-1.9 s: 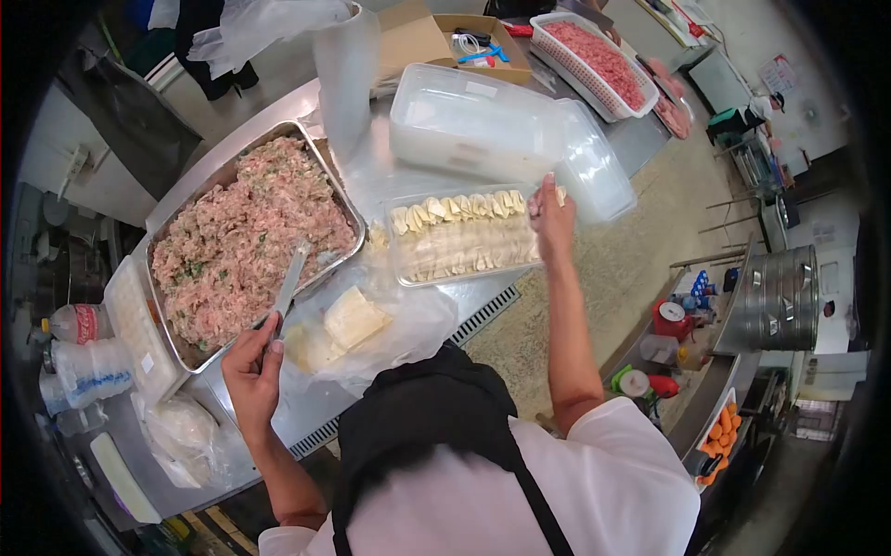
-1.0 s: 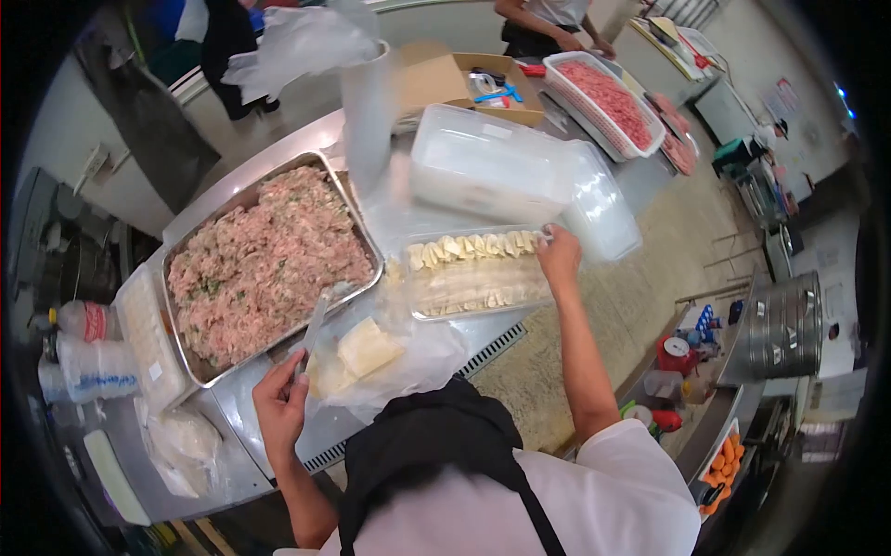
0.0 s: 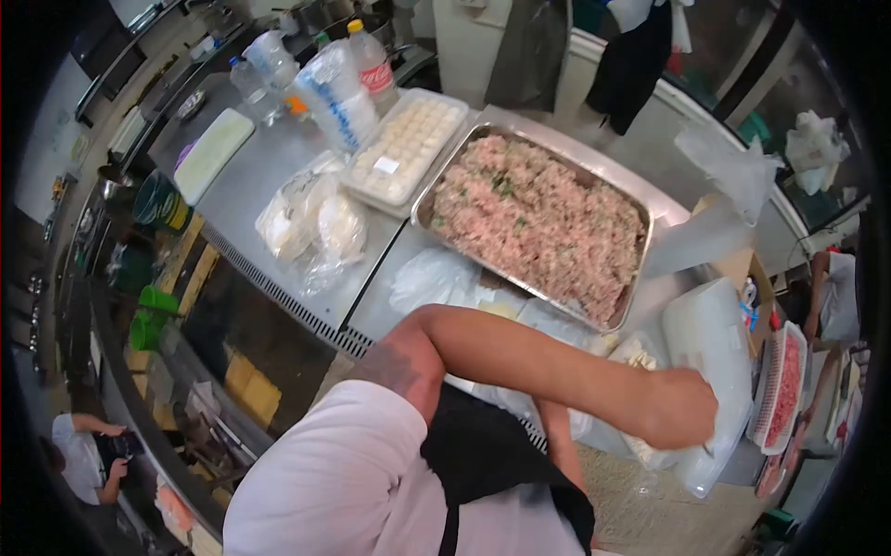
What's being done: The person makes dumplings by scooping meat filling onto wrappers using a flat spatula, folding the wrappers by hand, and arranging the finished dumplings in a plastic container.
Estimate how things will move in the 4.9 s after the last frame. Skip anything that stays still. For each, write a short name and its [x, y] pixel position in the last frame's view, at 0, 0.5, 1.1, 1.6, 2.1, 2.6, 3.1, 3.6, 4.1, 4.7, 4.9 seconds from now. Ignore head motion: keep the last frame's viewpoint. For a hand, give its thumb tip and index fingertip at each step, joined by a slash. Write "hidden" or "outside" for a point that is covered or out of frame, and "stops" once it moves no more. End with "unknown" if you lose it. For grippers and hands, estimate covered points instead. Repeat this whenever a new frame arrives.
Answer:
flat metal spatula: [706, 448] [701, 514] [530, 330] [545, 343] [543, 320] [544, 269] [544, 264] [535, 274] [584, 308] [552, 288] [546, 288]
square dumpling wrapper: hidden hidden [553, 347] [554, 350] [602, 363] [603, 383] [619, 390] [612, 378] [596, 331] [629, 364] [623, 367]
left hand: [675, 434]/[672, 428] [678, 490]/[682, 485] [515, 352]/[501, 346] [534, 365]/[522, 356] [524, 338]/[527, 314] [545, 263]/[540, 264] [535, 256]/[535, 257] [527, 270]/[531, 273] [553, 312]/[564, 309] [529, 277]/[541, 279] [526, 270]/[531, 274]
right hand: [541, 372]/[546, 363] [541, 378]/[544, 369] [547, 361]/[552, 359] [556, 358]/[558, 358] [617, 376]/[609, 360] [627, 385]/[617, 363] [640, 391]/[632, 371] [634, 377]/[624, 359] [623, 335]/[607, 314] [654, 367]/[646, 346] [648, 369]/[639, 349]

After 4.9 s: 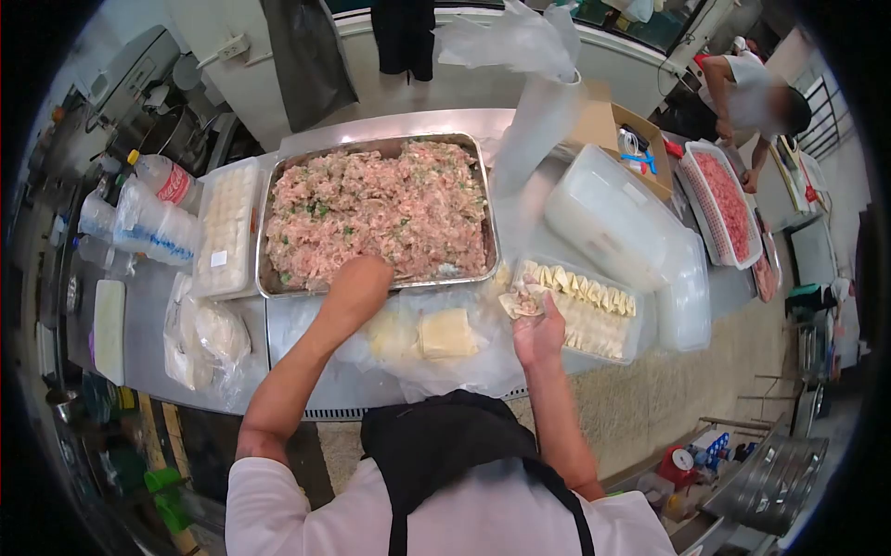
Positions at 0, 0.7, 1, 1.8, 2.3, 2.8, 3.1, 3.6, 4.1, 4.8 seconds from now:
flat metal spatula: [395, 282] [456, 306] [469, 305] [426, 276] [424, 295] [413, 301] [388, 297] [353, 309] [381, 275] [408, 273]
square dumpling wrapper: [522, 303] [513, 294] [517, 294] [599, 309] [552, 287] [537, 285] hidden hidden hidden hidden
square dumpling wrapper: hidden hidden hidden hidden hidden hidden hidden [441, 327] [468, 316] [504, 309]
left hand: [366, 280]/[373, 279] [419, 334]/[433, 324] [436, 336]/[449, 326] [377, 318]/[392, 299] [385, 336]/[395, 315] [377, 343]/[382, 323] [359, 341]/[362, 318] [341, 334]/[346, 312] [373, 277]/[373, 277] [393, 276]/[401, 271]
right hand: [548, 290]/[528, 275] [535, 285]/[514, 267] [537, 283]/[517, 267] [600, 287]/[586, 299] [544, 285]/[555, 275] [526, 290]/[538, 288] [528, 304]/[538, 296] [444, 342]/[447, 336] [484, 312]/[484, 311] [522, 306]/[511, 287]

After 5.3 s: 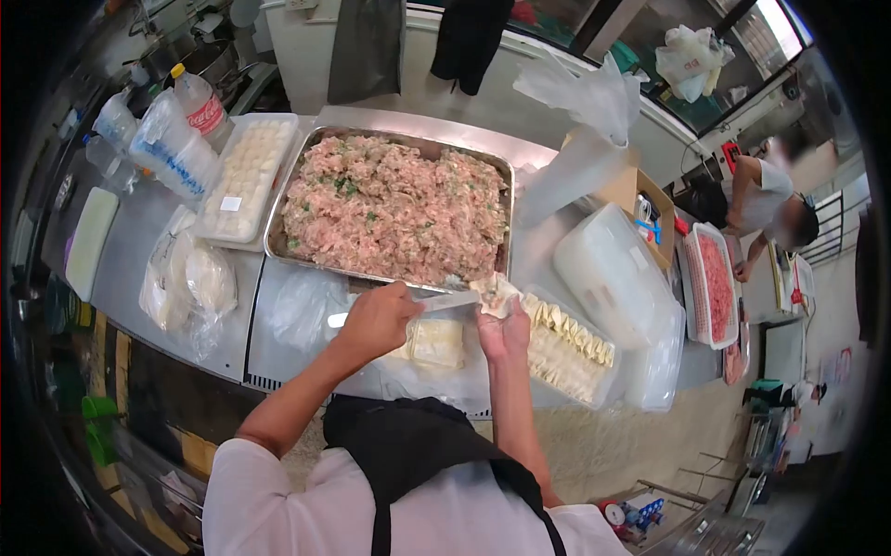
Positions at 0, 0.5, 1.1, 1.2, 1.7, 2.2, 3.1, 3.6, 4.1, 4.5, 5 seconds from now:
flat metal spatula: [439, 302] [391, 262] [413, 273] [440, 278] [500, 314] [484, 320] [523, 298] [507, 309] [434, 281] [427, 263] [407, 269]
square dumpling wrapper: [496, 295] [520, 302] [517, 310] [515, 308] [522, 311] [521, 310] [531, 333] [535, 339] [593, 371] [555, 330] [543, 326]
left hand: [411, 316]/[425, 308] [370, 263]/[376, 261] [388, 271]/[405, 267] [403, 278]/[427, 273] [455, 329]/[473, 319] [445, 338]/[465, 327] [511, 350]/[494, 335] [506, 351]/[508, 335] [437, 325]/[417, 318] [431, 314]/[423, 305] [417, 309]/[406, 304]
right hand: [517, 290]/[497, 275] [545, 298]/[531, 279] [542, 311]/[528, 291] [542, 307]/[528, 288] [541, 309]/[526, 288] [525, 335]/[529, 293] [557, 316]/[517, 293] [562, 339]/[541, 334] [588, 361]/[580, 368] [544, 331]/[562, 324] [532, 330]/[548, 324]

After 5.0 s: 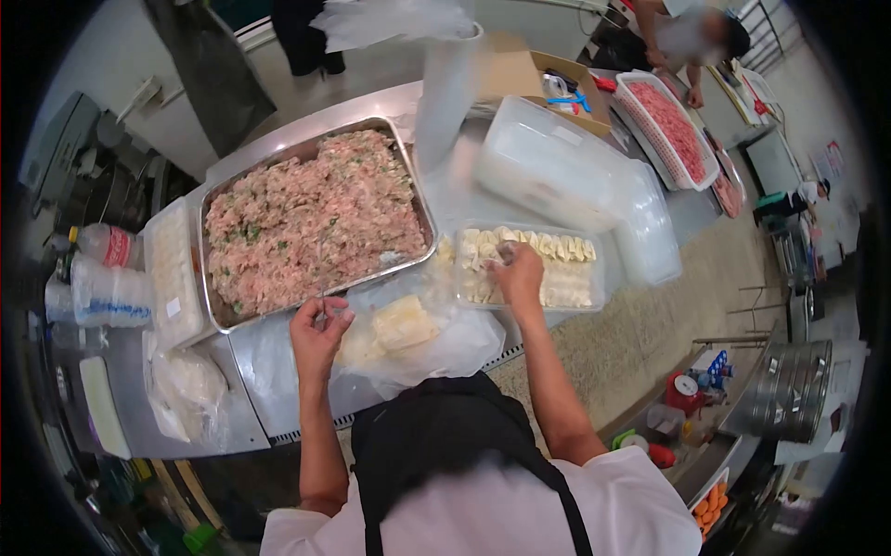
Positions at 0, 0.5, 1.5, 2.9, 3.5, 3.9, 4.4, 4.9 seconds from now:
flat metal spatula: [320, 281] [333, 290] [369, 273] [313, 322] [321, 269] [340, 272] [335, 281] [375, 299]
square dumpling wrapper: hidden hidden hidden [393, 322] [392, 322] [439, 285] [416, 306] [454, 327]
left hand: [350, 312]/[338, 313] [348, 325]/[341, 330] [362, 320]/[337, 264] [314, 352]/[293, 308] [305, 280]/[308, 277] [317, 282]/[319, 279] [319, 300]/[321, 299] [388, 327]/[378, 314]
right hand: [487, 265]/[501, 251] [421, 311]/[422, 291] [499, 99]/outside [398, 346]/[393, 336] [407, 310]/[410, 308] [481, 264]/[442, 262] [452, 287]/[423, 285] [479, 312]/[451, 309]

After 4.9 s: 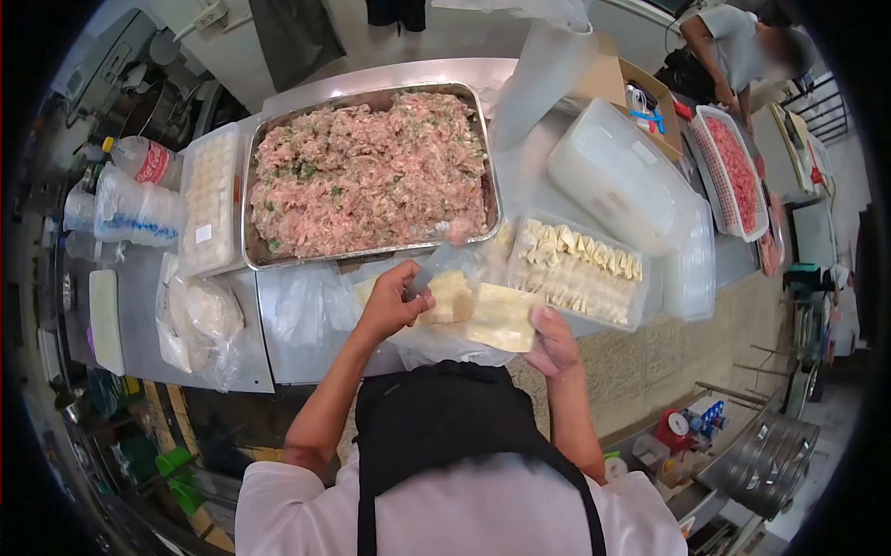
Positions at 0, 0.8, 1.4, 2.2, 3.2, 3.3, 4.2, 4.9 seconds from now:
flat metal spatula: [429, 270] [443, 231] [481, 262] [465, 239] [441, 230] [432, 228] [503, 267] [454, 249]
square dumpling wrapper: [504, 317] [529, 292] [520, 248] [528, 250] [556, 263] [562, 268] [545, 258] [600, 293]
left hand: [436, 301]/[428, 285] [414, 241]/[430, 231] [440, 283]/[465, 269] [434, 263]/[460, 249] [419, 231]/[419, 228] [420, 228]/[419, 228] [452, 293]/[479, 274] [407, 293]/[434, 268]
right hand: [534, 308]/[504, 297] [555, 278]/[531, 264] [547, 241]/[523, 225] [555, 241]/[531, 223] [570, 255]/[565, 233] [575, 258]/[570, 236] [568, 248]/[547, 229] [598, 277]/[585, 281]

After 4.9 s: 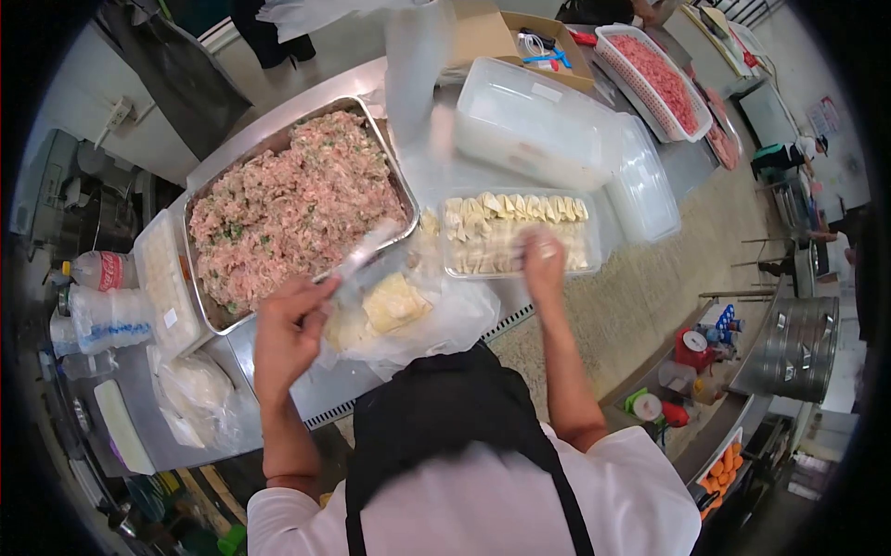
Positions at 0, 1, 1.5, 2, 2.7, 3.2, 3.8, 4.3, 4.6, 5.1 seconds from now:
flat metal spatula: [356, 257] [348, 276] [316, 295] [271, 273] [301, 278] [311, 268] [311, 261] [308, 261] [320, 265] [384, 265]
square dumpling wrapper: [536, 246] [499, 212] hidden hidden hidden hidden hidden hidden hidden hidden
square dumpling wrapper: hidden hidden hidden [382, 296] [380, 301] [401, 292] [444, 274] [445, 254] [430, 246] [410, 240]
left hand: [329, 313]/[343, 282] [326, 328]/[331, 294] [315, 326]/[309, 295] [263, 309]/[261, 285] [290, 316]/[291, 294] [298, 307]/[299, 289] [299, 263]/[300, 259] [291, 274]/[295, 271] [307, 280]/[316, 264] [358, 301]/[366, 282]
right hand: [528, 231]/[517, 240] [487, 223]/[498, 204] [396, 311]/[393, 299] [358, 340]/[352, 330] [388, 322]/[384, 317] [416, 278]/[402, 276] [460, 256]/[437, 243] [467, 233]/[439, 226] [453, 226]/[428, 221] [431, 221]/[406, 214]

